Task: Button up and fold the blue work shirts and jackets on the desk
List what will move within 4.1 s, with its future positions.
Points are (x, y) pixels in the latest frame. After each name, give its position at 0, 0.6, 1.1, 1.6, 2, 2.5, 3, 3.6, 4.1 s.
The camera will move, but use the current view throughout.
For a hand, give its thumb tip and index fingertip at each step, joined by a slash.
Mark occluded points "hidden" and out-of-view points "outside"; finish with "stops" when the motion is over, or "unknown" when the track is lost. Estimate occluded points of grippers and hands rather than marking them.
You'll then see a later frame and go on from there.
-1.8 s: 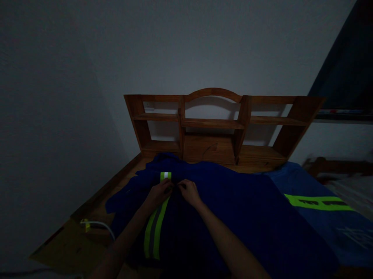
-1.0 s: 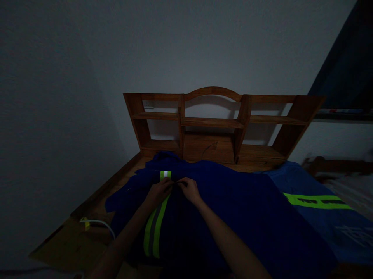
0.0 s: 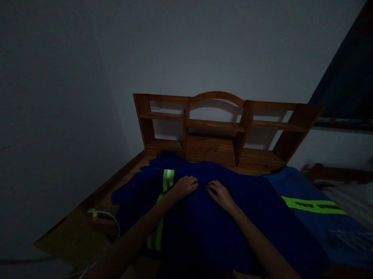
left hand: (197, 189)/(196, 187) (198, 188)/(202, 186) (199, 188)/(201, 186) (200, 190)/(202, 188) (201, 191)/(203, 187) (200, 189)/(202, 188) (198, 183)/(201, 182) (227, 195)/(228, 190) (228, 191)/(230, 189)
right hand: (209, 190)/(205, 189) (209, 190)/(204, 187) (207, 189)/(204, 189) (208, 188)/(204, 186) (207, 188)/(205, 187) (207, 189)/(204, 188) (221, 190)/(216, 180) (235, 193)/(231, 190) (235, 192)/(231, 189)

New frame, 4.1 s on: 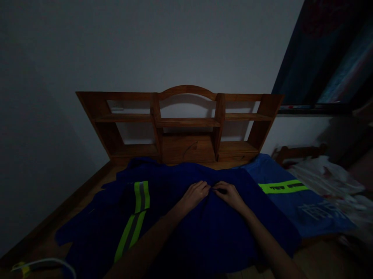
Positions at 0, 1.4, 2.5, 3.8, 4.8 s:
left hand: (209, 192)/(211, 189) (210, 195)/(212, 190) (211, 191)/(212, 191) (212, 191)/(211, 189) (235, 192)/(233, 188)
right hand: (216, 191)/(212, 189) (216, 190)/(212, 188) (215, 190)/(212, 189) (232, 191)/(231, 187) (243, 194)/(234, 185)

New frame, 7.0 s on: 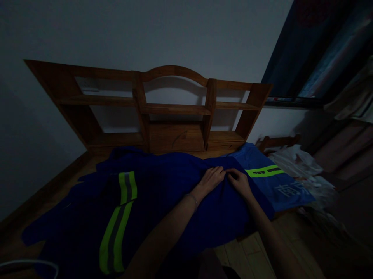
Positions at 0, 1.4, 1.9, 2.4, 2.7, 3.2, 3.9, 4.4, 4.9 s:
right hand: (230, 175)/(225, 171) (230, 173)/(225, 170) (229, 173)/(226, 171) (230, 172)/(231, 171) (231, 170)/(231, 171) (238, 167)/(233, 169) (239, 167)/(234, 172) (238, 167)/(234, 173) (258, 165)/(255, 165)

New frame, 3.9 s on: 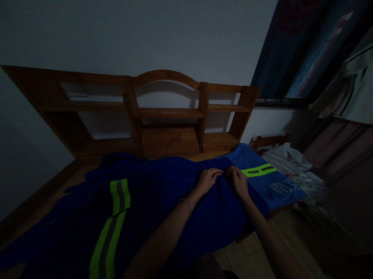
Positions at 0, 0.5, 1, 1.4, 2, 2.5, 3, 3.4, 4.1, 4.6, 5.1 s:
dark blue work jacket with reflective stripes: (163, 208) (163, 209) (164, 208) (165, 205) (167, 201) (167, 201) (166, 201) (166, 200) (167, 201) (170, 203) (169, 205)
left hand: (221, 173)/(225, 173) (220, 173)/(225, 172) (225, 178)/(221, 172) (237, 178)/(238, 174) (240, 174)/(240, 171) (241, 175)/(241, 175) (241, 175)/(243, 174) (241, 174)/(242, 172) (237, 169)/(239, 167) (220, 162)/(225, 161) (160, 144)/(157, 133)
right hand: (233, 168)/(229, 174) (233, 168)/(229, 174) (251, 165)/(249, 166) (246, 173)/(242, 175) (246, 174)/(244, 175) (246, 173)/(242, 173) (244, 173)/(241, 173) (244, 173)/(240, 173) (243, 173)/(240, 173) (246, 172)/(244, 168) (237, 178)/(236, 173)

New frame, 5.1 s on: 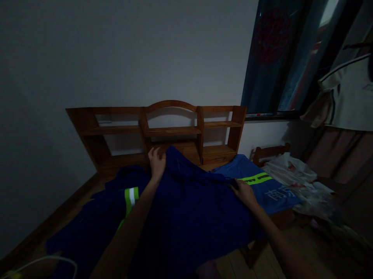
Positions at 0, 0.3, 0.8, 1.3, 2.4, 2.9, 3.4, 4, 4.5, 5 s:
dark blue work jacket with reflective stripes: (172, 208) (168, 219) (162, 226) (148, 232) hidden (111, 190) (125, 201) (96, 197) stops
left hand: (165, 156)/(163, 148) (176, 191)/(175, 178) (150, 174)/(151, 174) unknown
right hand: (232, 185)/(231, 181) (206, 199)/(202, 191) (183, 204)/(178, 200) (179, 184)/(179, 180) (165, 138)/(168, 132) (171, 167)/(172, 167) (172, 188)/(173, 185) (222, 180)/(221, 177) (132, 263)/(118, 252) (215, 197)/(213, 183)

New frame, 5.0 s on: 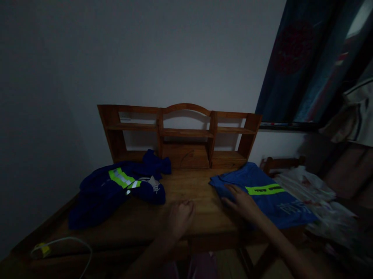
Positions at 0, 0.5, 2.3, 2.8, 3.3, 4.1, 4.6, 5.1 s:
light blue work shirt with neon stripe: (262, 195) (264, 195) (216, 185) (206, 186) (218, 217) (220, 216) (219, 216) (209, 206)
left hand: (196, 208)/(196, 211) (174, 209)/(174, 215) (188, 182)/(185, 188) (145, 188)/(149, 184) (177, 226)/(180, 223) (216, 208)/(214, 204) (220, 180)/(219, 180) (201, 179)/(201, 179)
right hand: (226, 201)/(224, 187) (242, 183)/(240, 182) (218, 191)/(215, 175) (260, 169)/(259, 168) (281, 224)/(278, 223) (280, 232)/(274, 232) unknown

